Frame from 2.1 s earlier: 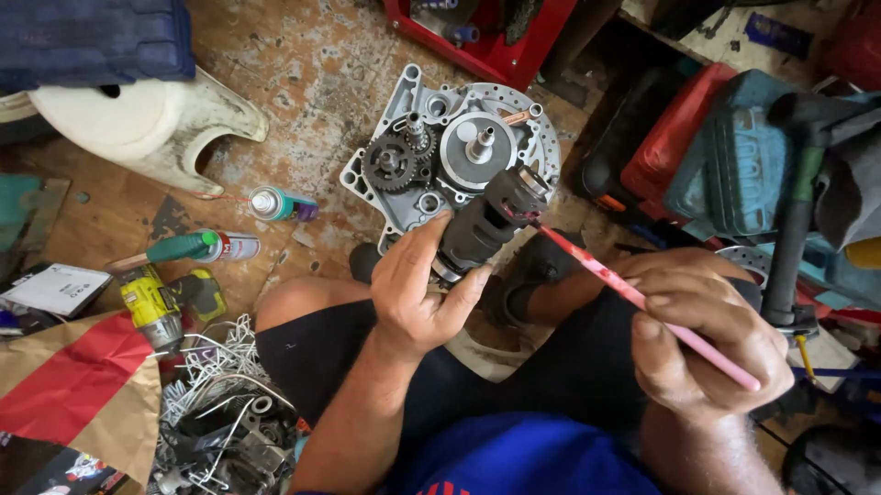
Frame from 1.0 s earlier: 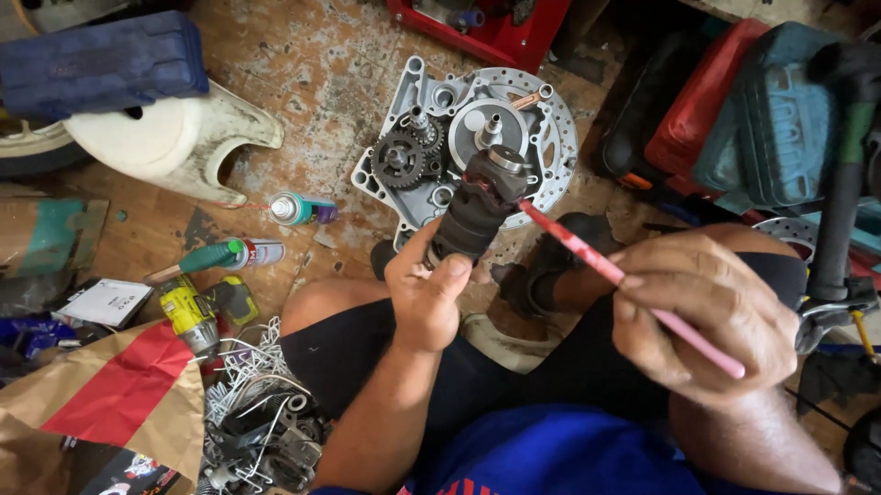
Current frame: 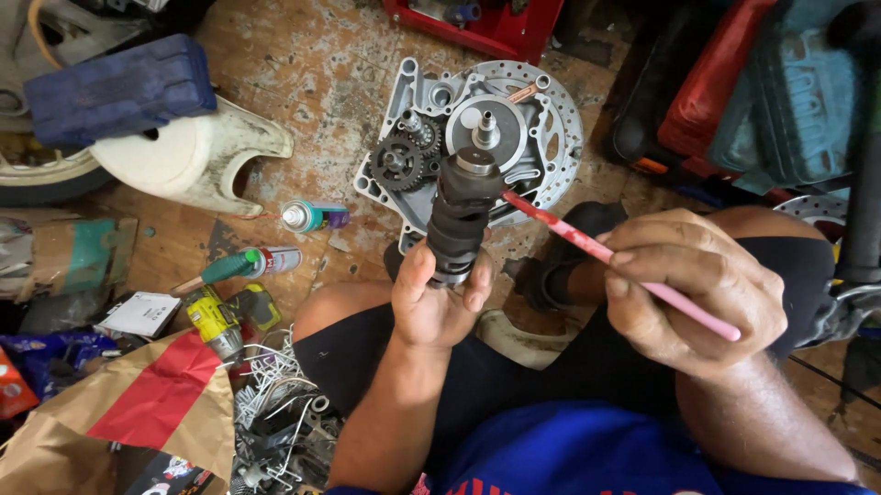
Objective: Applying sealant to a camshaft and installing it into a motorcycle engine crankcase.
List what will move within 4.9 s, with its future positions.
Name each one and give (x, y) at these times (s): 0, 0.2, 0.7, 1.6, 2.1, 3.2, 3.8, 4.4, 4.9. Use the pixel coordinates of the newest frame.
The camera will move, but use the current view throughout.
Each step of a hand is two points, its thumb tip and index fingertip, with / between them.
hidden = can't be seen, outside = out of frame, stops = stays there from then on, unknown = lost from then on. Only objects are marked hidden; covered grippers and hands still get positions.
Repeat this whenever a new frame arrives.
dark grooved metal camshaft: (460, 214) (456, 212) (459, 212) (477, 207) (481, 204) (467, 185) (503, 222) (487, 207) (513, 193)
thin pink brush: (618, 263) (615, 262) (615, 275) (620, 261) (626, 250) outside outside outside (706, 262)
left hand: (426, 252)/(474, 237) (421, 248)/(471, 231) (425, 247)/(489, 235) (455, 243)/(487, 236) (485, 246)/(450, 205) (441, 227)/(443, 207) (470, 221)/(477, 217) (475, 236)/(463, 207) (512, 239)/(473, 212)
right hand: (611, 274)/(623, 261) (607, 269)/(618, 259) (608, 285)/(616, 269) (608, 268)/(618, 253) (608, 256)/(621, 244) outside outside outside (718, 273)/(746, 274)

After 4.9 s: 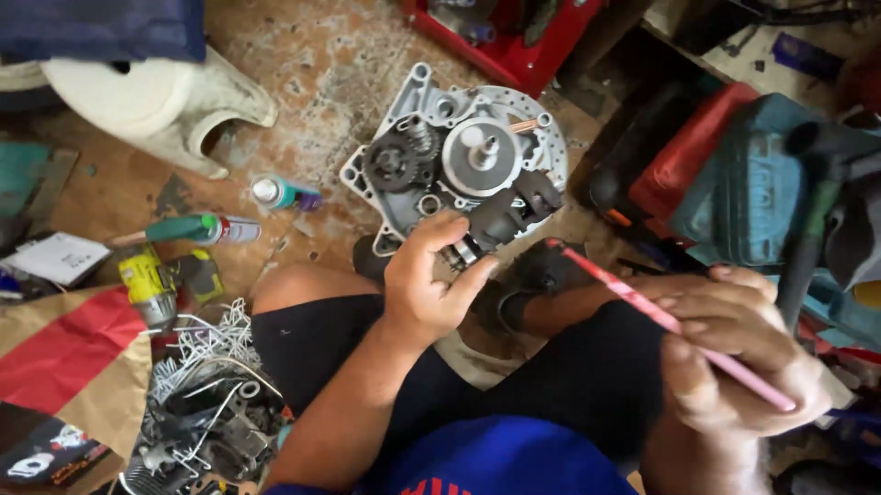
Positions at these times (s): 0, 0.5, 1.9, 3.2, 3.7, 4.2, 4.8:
dark grooved metal camshaft: (501, 219) (487, 228) (483, 225) (481, 221) (471, 219) (476, 229) (488, 239)
thin pink brush: (668, 322) (592, 333) (573, 341) (568, 333) (560, 339) (578, 356) (622, 343)
left hand: (490, 262)/(459, 228) (485, 268)/(447, 260) (467, 271)/(436, 237) (439, 238)/(453, 243) (428, 235)/(476, 245) (433, 242)/(489, 252) (444, 252)/(469, 265)
right hand: (677, 335)/(700, 340) (589, 333)/(608, 338) (567, 348)/(581, 351) (551, 334)/(571, 338) (547, 340)/(563, 347) (557, 347)/(576, 356) (596, 333)/(625, 334)

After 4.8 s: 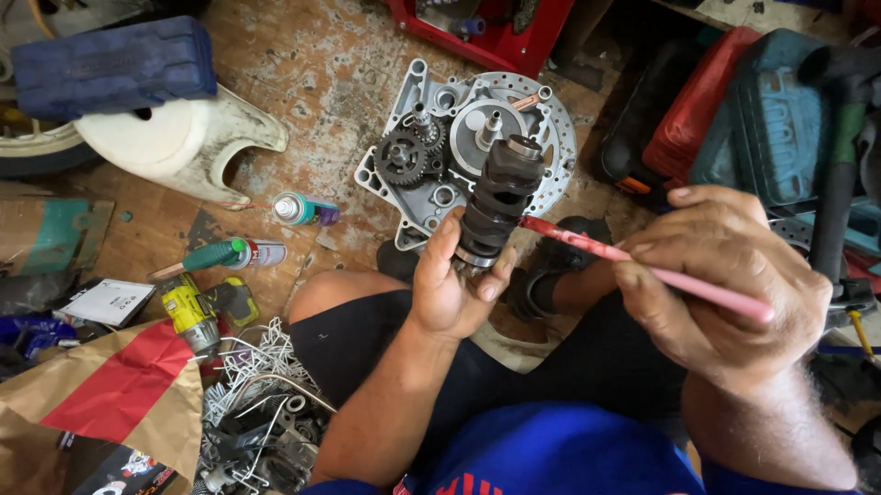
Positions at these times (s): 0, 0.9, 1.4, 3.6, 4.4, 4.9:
dark grooved metal camshaft: (497, 202) (493, 200) (493, 197) (514, 172) (498, 167) (505, 164)
thin pink brush: (641, 267) (636, 268) (626, 273) (717, 230) (618, 238) (608, 242)
left hand: (456, 222)/(482, 232) (450, 217)/(501, 222) (454, 219)/(496, 216) (516, 220)/(479, 197) (512, 214)/(469, 197) (515, 212)/(474, 198)
right hand: (614, 263)/(643, 257) (614, 269)/(638, 262) (606, 278)/(631, 266) (729, 242)/(755, 236) (615, 244)/(638, 244) (598, 246)/(618, 246)

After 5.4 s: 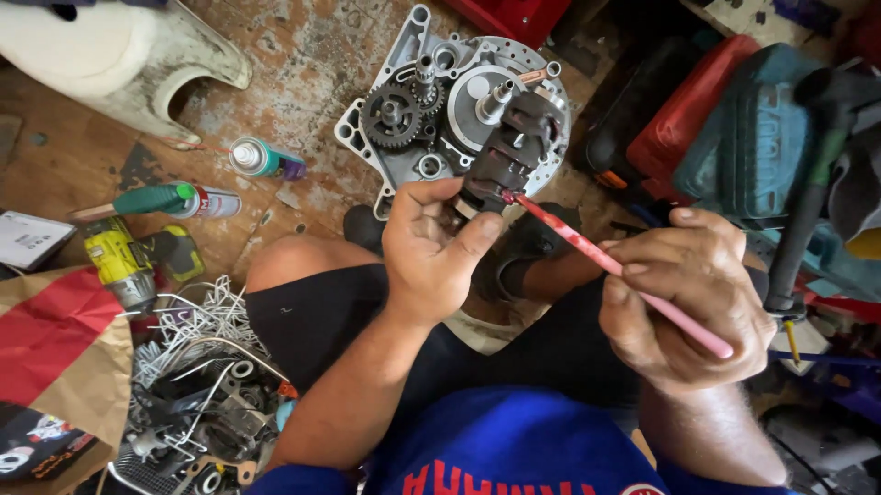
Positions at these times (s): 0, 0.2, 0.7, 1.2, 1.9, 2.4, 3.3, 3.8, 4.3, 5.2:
dark grooved metal camshaft: (507, 158) (499, 161) (500, 165) (495, 162) (477, 163) (476, 167) (501, 180) (530, 184) (534, 178) (543, 182)
thin pink brush: (619, 272) (606, 275) (611, 285) (609, 285) (596, 313) (600, 317) (631, 319) (630, 312) (633, 312) (638, 318)
left hand: (492, 222)/(458, 192) (469, 214)/(449, 193) (453, 207)/(456, 195) (442, 197)/(465, 197) (422, 194)/(482, 200) (419, 200)/(478, 209) (444, 205)/(477, 213) (500, 245)/(482, 221) (521, 240)/(476, 209) (537, 233)/(504, 220)
right hand: (612, 273)/(635, 279) (600, 273)/(617, 284) (603, 286)/(621, 292) (591, 286)/(615, 289) (653, 384)/(593, 324) (595, 356)/(598, 337) (611, 344)/(631, 324) (611, 318)/(636, 316) (610, 311)/(639, 313) (617, 314)/(641, 318)

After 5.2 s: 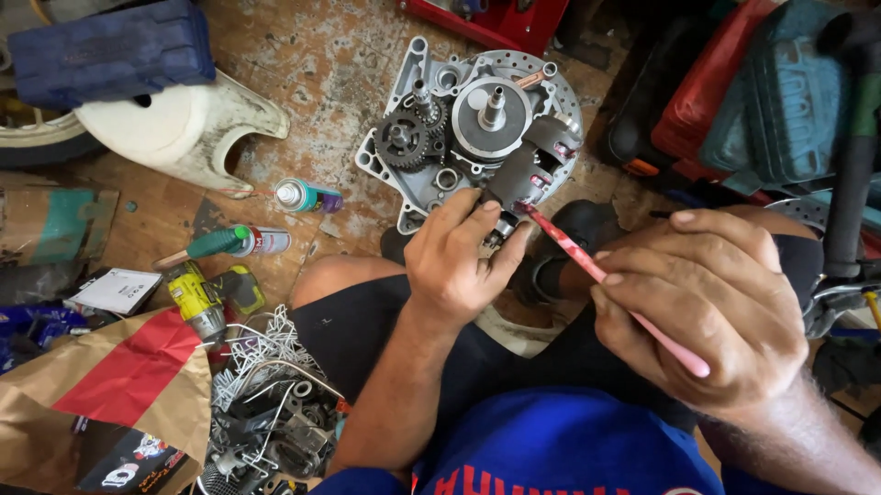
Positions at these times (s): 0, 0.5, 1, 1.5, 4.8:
dark grooved metal camshaft: (523, 175) (522, 174) (493, 162) (467, 174) (429, 215)
thin pink brush: (611, 286) (606, 281) (591, 279) (584, 262) hidden
left hand: (528, 224)/(490, 214) (528, 224)/(491, 214) (472, 225)/(447, 206) (414, 206)/(464, 198) (446, 224)/(421, 199)
right hand: (593, 286)/(612, 285) (590, 283)/(607, 285) (574, 280)/(596, 281) (565, 267)/(587, 262) (654, 99)/(718, 37)

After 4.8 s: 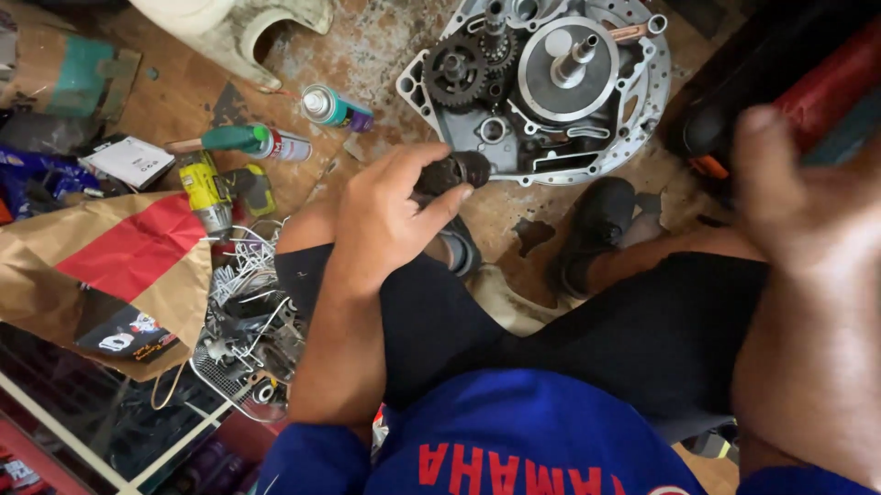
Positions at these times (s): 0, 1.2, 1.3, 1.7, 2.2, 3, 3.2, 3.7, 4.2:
dark grooved metal camshaft: (449, 173) (492, 140) (495, 142) (524, 131) (519, 145) (514, 146) (517, 148) (511, 140) (512, 140)
left hand: (465, 188)/(444, 152) (479, 143)/(508, 111) (502, 144)/(513, 108) (406, 118)/(441, 94) (388, 92)/(455, 96) (413, 98)/(460, 89) (422, 100)/(461, 97) (407, 92)/(461, 91) (396, 91)/(453, 94)
right hand: (764, 98)/outside (517, 159)/(541, 154) (520, 159)/(529, 154) (514, 152)/(548, 105) (504, 161)/(530, 119) (506, 168)/(523, 123) (507, 166)/(529, 123) (494, 164)/(526, 122) (498, 156)/(526, 122)

